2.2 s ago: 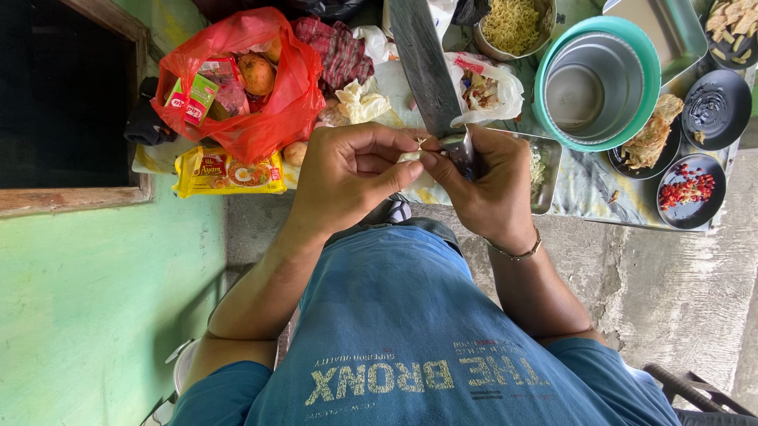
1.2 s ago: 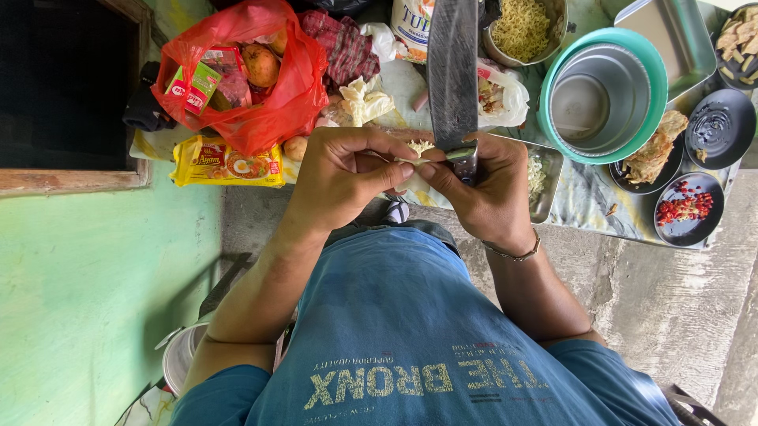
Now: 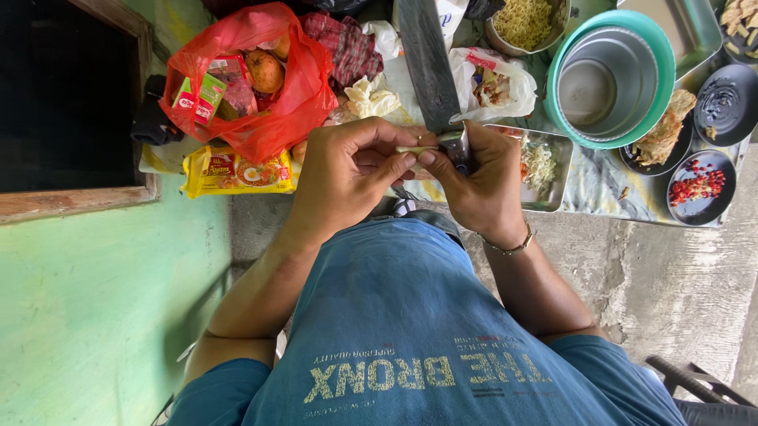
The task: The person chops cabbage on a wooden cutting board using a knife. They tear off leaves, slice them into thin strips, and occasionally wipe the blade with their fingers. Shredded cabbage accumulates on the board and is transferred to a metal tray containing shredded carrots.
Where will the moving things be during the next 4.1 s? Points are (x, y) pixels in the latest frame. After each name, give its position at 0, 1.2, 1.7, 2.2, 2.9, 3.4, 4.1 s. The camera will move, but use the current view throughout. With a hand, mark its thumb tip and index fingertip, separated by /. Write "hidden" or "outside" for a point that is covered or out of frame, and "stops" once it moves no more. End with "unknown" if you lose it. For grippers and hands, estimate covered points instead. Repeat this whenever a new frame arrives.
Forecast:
kitchen knife: (432, 77) (504, 100) (466, 121) (421, 162) (415, 171) stops
small folded cabbage piece: (413, 149) (462, 164) (443, 171) (404, 167) (407, 162) stops
left hand: (411, 154)/(413, 144) (450, 172)/(452, 167) (438, 175)/(438, 165) (401, 169)/(400, 167) (406, 165)/(404, 163) stops
right hand: (418, 153)/(425, 144) (463, 169)/(466, 155) (441, 174)/(448, 167) (425, 189)/(430, 172) (419, 195)/(421, 169) stops

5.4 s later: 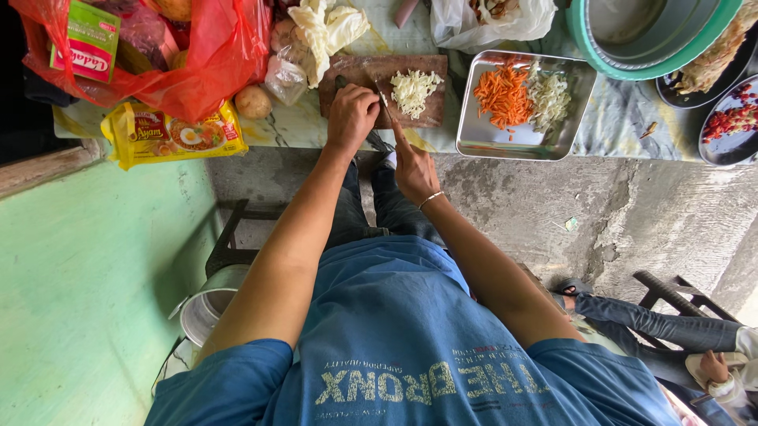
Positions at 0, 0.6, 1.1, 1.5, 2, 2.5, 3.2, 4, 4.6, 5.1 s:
kitchen knife: (388, 116) (390, 122) (406, 124) (388, 120) (396, 130) (393, 125) (386, 124) (387, 124) (409, 134) (431, 131)
left hand: (377, 104)/(375, 97) (377, 109)/(375, 102) (375, 106)/(375, 102) (374, 107)/(374, 102) (371, 109)/(370, 103) (371, 105)/(370, 102) (371, 109)/(370, 106) (372, 108)/(371, 109) (378, 116)/(379, 111) (379, 136)/(399, 91)
right hand: (399, 147)/(396, 118) (400, 155)/(398, 125) (412, 155)/(410, 125) (398, 150)/(394, 121) (405, 155)/(400, 128) (404, 150)/(398, 124) (396, 152)/(391, 126) (398, 156)/(393, 128) (413, 162)/(413, 134) (442, 161)/(430, 138)

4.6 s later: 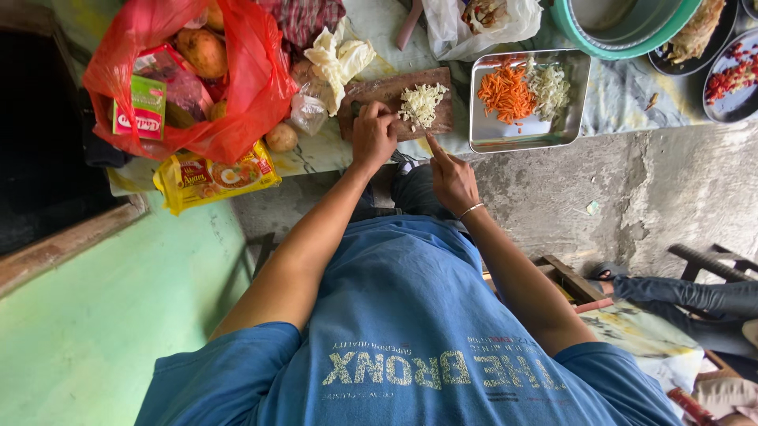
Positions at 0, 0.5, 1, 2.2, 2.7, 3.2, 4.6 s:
kitchen knife: (425, 134) (459, 126) (471, 112) (468, 103) (460, 98) (461, 87) (439, 107)
crinkled cabbage leaf: (326, 65) (326, 65) (329, 47) (377, 105) (336, 82) stops
pale cabbage leaf: hidden hidden hidden (332, 38) (336, 31) (344, 31) (355, 43)
left hand: (394, 124)/(394, 119) (397, 143)/(411, 98) (343, 61)/(301, 31) (384, 112)/(375, 92) (323, 43)/(313, 34) (320, 32)/(322, 22) (360, 64)/(345, 47)
right hand: (433, 160)/(429, 133) (460, 154)/(445, 134) (467, 146)/(459, 111) (457, 125)/(464, 117) (452, 130)/(458, 119) (451, 132)/(456, 121) (439, 148)/(445, 134)

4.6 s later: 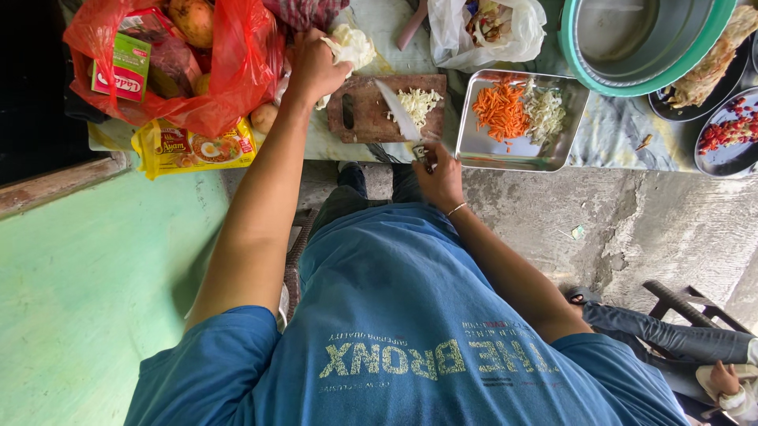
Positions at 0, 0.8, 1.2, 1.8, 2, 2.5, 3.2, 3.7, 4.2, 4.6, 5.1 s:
kitchen knife: (406, 123) (426, 82) (430, 76) stops
pale cabbage leaf: (346, 45) (377, 134) (393, 133) (401, 199) (401, 207) (390, 219) (395, 235) (403, 239) (404, 242) (400, 255) (393, 255)
left hand: (349, 67)/(337, 47) (377, 138)/(378, 133) (393, 141)/(390, 144) (404, 182)/(390, 179) (401, 189)/(391, 174) (411, 219)/(406, 176) (416, 214)/(402, 201) (419, 231)/(409, 205) (422, 224)/(416, 196) (421, 228)/(412, 195) (412, 224)/(409, 184)
right hand: (416, 162)/(424, 149) (423, 133)/(442, 107) (409, 143)/(404, 120) (418, 186)/(436, 164) (411, 180)/(414, 158) (427, 188)/(409, 185) (422, 183)/(415, 176) (425, 199)/(422, 187) (438, 178)/(434, 174) (421, 204)/(422, 192) (422, 205)/(421, 213)

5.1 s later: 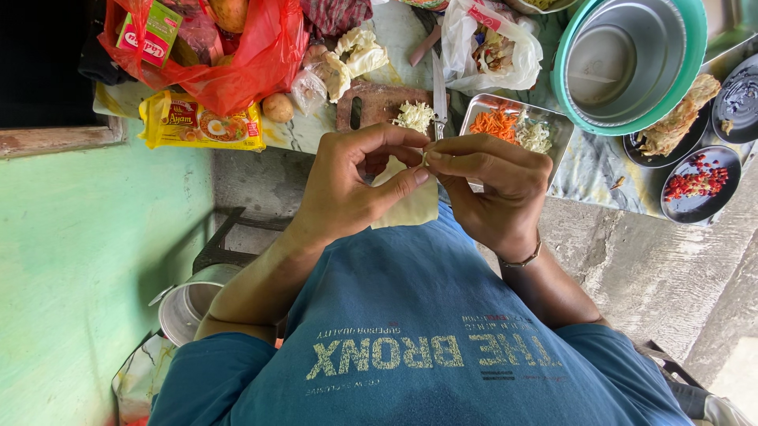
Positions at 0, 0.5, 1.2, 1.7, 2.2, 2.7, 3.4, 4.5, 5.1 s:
pale cabbage leaf: (407, 194) (406, 193) (344, 198) (263, 174) (248, 163) (302, 179) (393, 205) (351, 234) (328, 213)
left hand: (424, 178)/(425, 143) (418, 178)/(416, 158) (345, 191)/(346, 156) (273, 172)/(265, 148) (263, 161)/(252, 136) (309, 202)/(312, 149) (394, 228)/(389, 179) (354, 233)/(347, 222) (316, 222)/(323, 192)
right hand: (435, 160)/(435, 161) (426, 173)/(432, 135) (358, 181)/(364, 174) (285, 172)/(283, 138) (274, 158)/(266, 141) (328, 169)/(327, 158) (406, 195)/(413, 182) (372, 217)/(383, 205) (349, 205)/(358, 203)

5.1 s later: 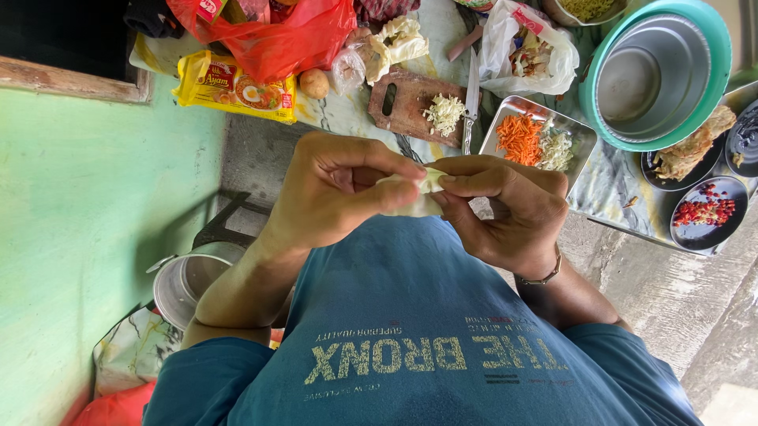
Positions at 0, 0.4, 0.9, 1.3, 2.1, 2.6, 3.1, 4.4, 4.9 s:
pale cabbage leaf: (419, 192) (421, 181) (430, 190) (435, 190) (352, 170) (370, 155) (404, 141) (432, 134) (408, 114)
left hand: (410, 198)/(419, 170) (424, 197)/(429, 165) (446, 200)/(446, 176) (440, 200)/(444, 173) (364, 165)/(373, 163) (378, 153)/(391, 142) (416, 157)/(433, 130) (439, 149)/(443, 119) (419, 124)/(419, 109)
right hand: (438, 187)/(452, 185) (438, 191)/(454, 189) (450, 195)/(466, 187) (464, 201)/(465, 172) (363, 174)/(391, 159) (386, 150)/(404, 140) (429, 155)/(434, 148) (452, 142)/(458, 126) (416, 120)/(424, 112)

